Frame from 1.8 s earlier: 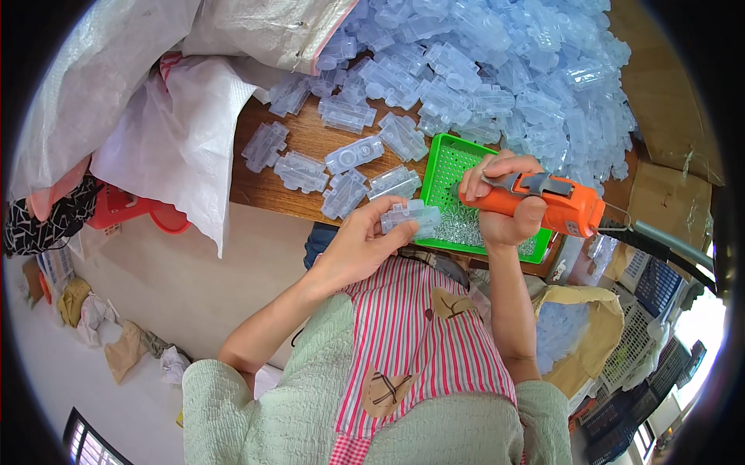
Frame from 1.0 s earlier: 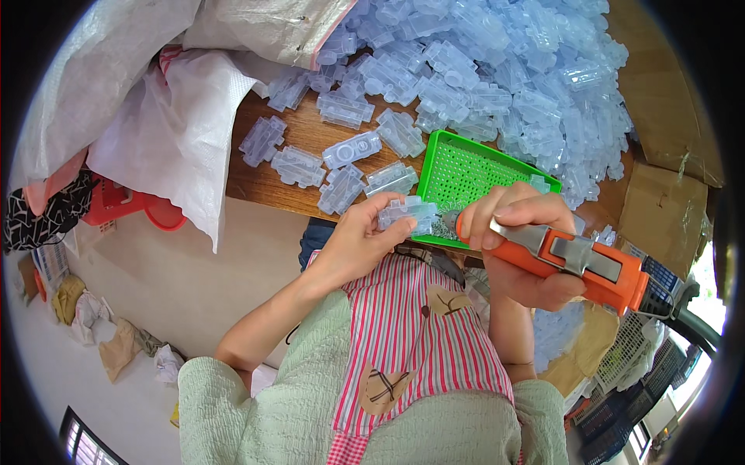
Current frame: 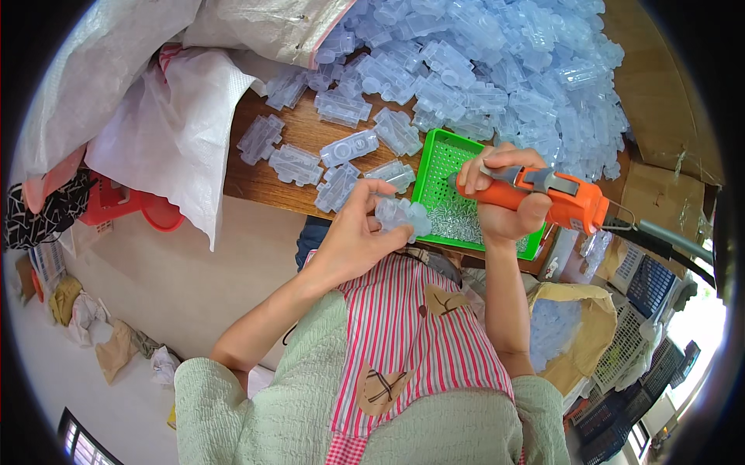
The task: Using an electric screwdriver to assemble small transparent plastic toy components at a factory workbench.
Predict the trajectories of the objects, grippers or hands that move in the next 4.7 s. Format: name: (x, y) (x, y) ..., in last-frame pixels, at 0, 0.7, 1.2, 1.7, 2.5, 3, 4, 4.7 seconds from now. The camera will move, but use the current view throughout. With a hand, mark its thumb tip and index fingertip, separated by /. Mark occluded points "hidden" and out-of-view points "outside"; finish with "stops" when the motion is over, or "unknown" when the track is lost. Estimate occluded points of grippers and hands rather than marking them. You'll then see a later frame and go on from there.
orange electric screwdriver: (538, 196) (565, 251) (541, 245) (546, 205) (562, 250) (558, 246) (531, 195) (560, 255)
right hand: (552, 209)/(489, 159) (597, 318)/(529, 211) (543, 288)/(468, 200) (569, 231)/(496, 168) (598, 305)/(520, 209) (584, 307)/(509, 203) (531, 203)/(478, 163) (595, 312)/(520, 214)

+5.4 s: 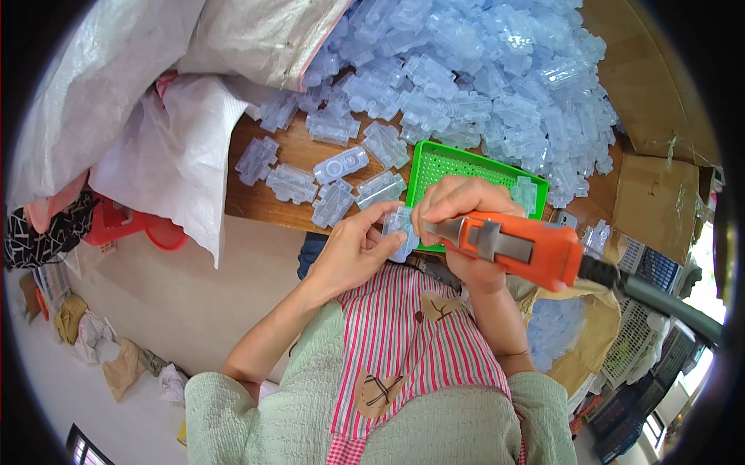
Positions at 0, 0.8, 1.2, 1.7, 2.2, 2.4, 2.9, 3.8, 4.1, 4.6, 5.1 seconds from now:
orange electric screwdriver: (510, 244) (528, 72) (528, 72) (528, 72) (541, 157) (542, 189) (526, 198) (539, 247) (522, 240) (527, 200) (523, 191)
clear blue plastic toy body: (400, 231) (515, 245) hidden hidden hidden hidden hidden hidden hidden hidden hidden
clear blue plastic toy body: (524, 194) (524, 194) (493, 202) (442, 216) (375, 234) (391, 234) (405, 223) (407, 221) stops
left hand: (399, 239)/(396, 211) (509, 246)/(514, 220) (515, 201)/(540, 208) (484, 234)/(512, 223) (381, 223)/(381, 207) (392, 234)/(392, 201) (402, 231)/(397, 203) (407, 226)/(400, 203) (408, 225)/(399, 201) (406, 226)/(394, 205) (400, 221)/(390, 199)
right hand: (484, 280)/(433, 214) (518, 246)/(525, 219) (572, 319)/(586, 324) (529, 184)/(588, 119) (492, 144)/(479, 112) (521, 188)/(495, 153) (505, 191)/(484, 166) (509, 250)/(466, 192) (455, 222)/(454, 204) (503, 194)/(476, 161) (498, 183)/(471, 161)

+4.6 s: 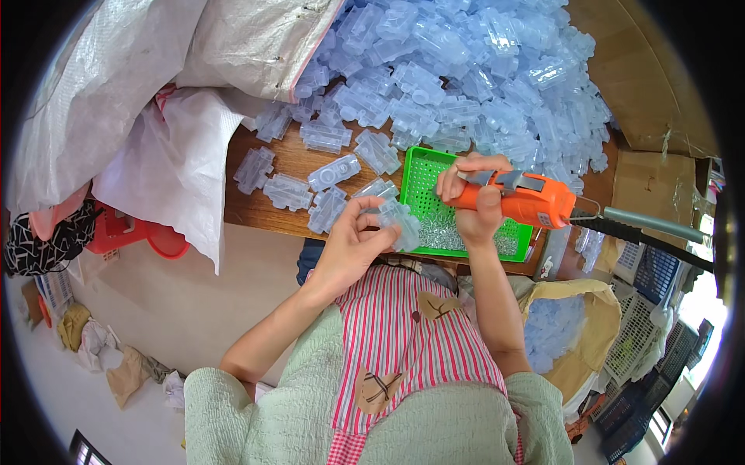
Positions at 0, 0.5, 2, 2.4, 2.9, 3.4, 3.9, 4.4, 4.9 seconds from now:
orange electric screwdriver: (516, 199) (512, 190) (508, 191) (505, 191) (533, 249) (509, 245) (555, 165) (555, 165) (549, 78)
clear blue plastic toy body: (397, 224) (396, 220) (389, 227) (387, 224) (388, 223) (388, 221) (461, 257) hidden hidden
right hand: (487, 194)/(462, 163) (482, 183)/(458, 163) (467, 188)/(451, 162) (471, 190)/(446, 159) (500, 262)/(457, 207) (445, 243)/(431, 211) (492, 244)/(501, 208) (570, 323)/(581, 326) (514, 91)/(562, 63)

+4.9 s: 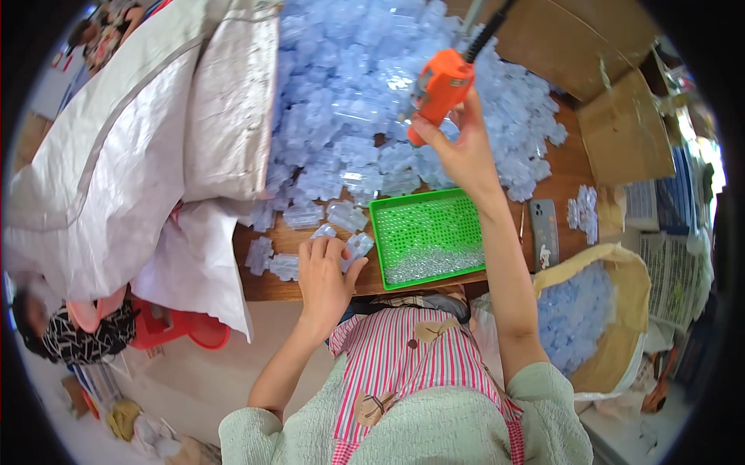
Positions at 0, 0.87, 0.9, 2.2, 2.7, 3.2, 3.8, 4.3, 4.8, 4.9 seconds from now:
orange electric screwdriver: (440, 93) (455, 206) (455, 207) (434, 239) (449, 204) (444, 203) (457, 215) (448, 239) (460, 219) (466, 202)
clear blue plastic toy body: (356, 249) (378, 264) (378, 265) (379, 264) (377, 263) (376, 262) (378, 262) (377, 262) (373, 260) (370, 259)
left hand: (360, 264)/(342, 255) (376, 266)/(376, 251) (376, 265)/(375, 250) (379, 267)/(376, 251) (376, 269)/(366, 255) (373, 263)/(365, 253) (375, 264)/(367, 254) (375, 263)/(367, 252) (372, 264)/(361, 249) (365, 264)/(353, 244)
right hand: (414, 123)/(446, 73) (431, 211)/(411, 197) (429, 211)/(410, 197) (396, 249)/(371, 224) (425, 211)/(400, 197) (419, 211)/(397, 200) (456, 224)/(407, 202) (419, 254)/(384, 230) (446, 232)/(395, 207) (455, 210)/(410, 191)

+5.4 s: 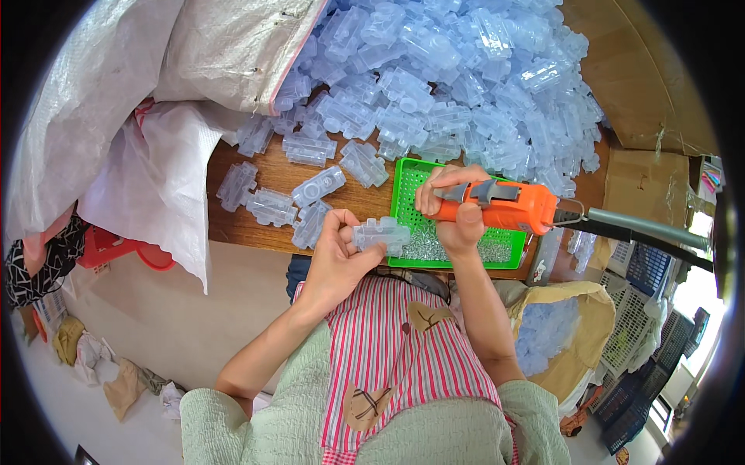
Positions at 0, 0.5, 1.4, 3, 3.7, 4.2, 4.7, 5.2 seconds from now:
orange electric screwdriver: (495, 205) (544, 267) (538, 223) (540, 180) (508, 198) (543, 242) (569, 243) (563, 256)
clear blue plastic toy body: (318, 186) (318, 186) (318, 186) (379, 229) (384, 223) (385, 222) (362, 220) (390, 239)
left hand: (381, 247)/(357, 227) (383, 243)/(379, 218) (382, 239)/(375, 208) (377, 236)/(368, 212) (386, 231)/(376, 206) (387, 228)/(377, 204) (383, 230)/(370, 200) (392, 254)/(383, 204)
right hand: (466, 214)/(439, 181) (558, 288)/(484, 228) (531, 254)/(489, 176) (478, 178)/(470, 143) (464, 182)/(457, 162) (521, 249)/(487, 187) (567, 254)/(528, 194) (550, 269)/(516, 205)

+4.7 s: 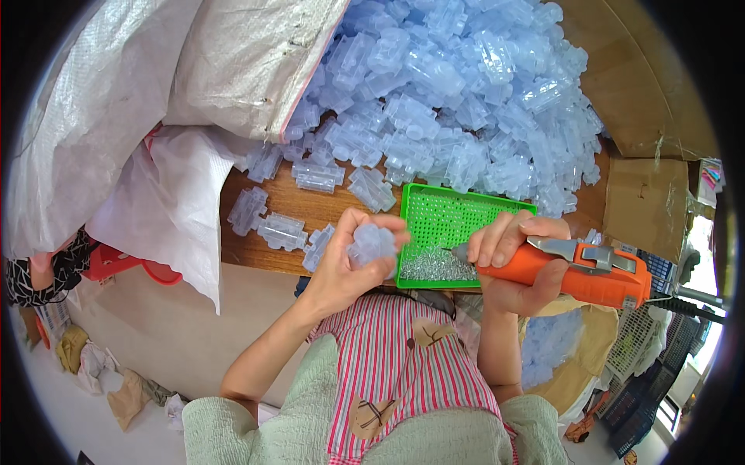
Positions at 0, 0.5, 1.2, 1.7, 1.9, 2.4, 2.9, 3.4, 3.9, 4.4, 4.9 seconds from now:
orange electric screwdriver: (567, 267) (561, 279) (522, 294) (537, 275) (531, 238) (503, 221) (540, 290) (508, 296) (515, 224) (507, 222) (519, 278)
clear blue plastic toy body: (371, 245) (397, 261) (396, 255) (402, 253) (396, 252) (403, 253) (403, 253) (404, 252) (401, 262) stops
left hand: (392, 255)/(378, 225) (399, 275)/(390, 227) (399, 263)/(394, 241) (400, 260)/(393, 230) (395, 262)/(389, 227) (402, 258)/(393, 231) (402, 260)/(395, 233) (403, 259)/(395, 229) (397, 266)/(397, 240) stops
right hand: (564, 277)/(528, 222) (549, 293)/(517, 232) (468, 279)/(452, 259) (480, 275)/(463, 241) (479, 236)/(464, 203) (460, 213)/(453, 189) (518, 301)/(490, 242) (459, 295)/(445, 249) (472, 218)/(459, 184) (457, 213)/(455, 190) (463, 281)/(445, 233)

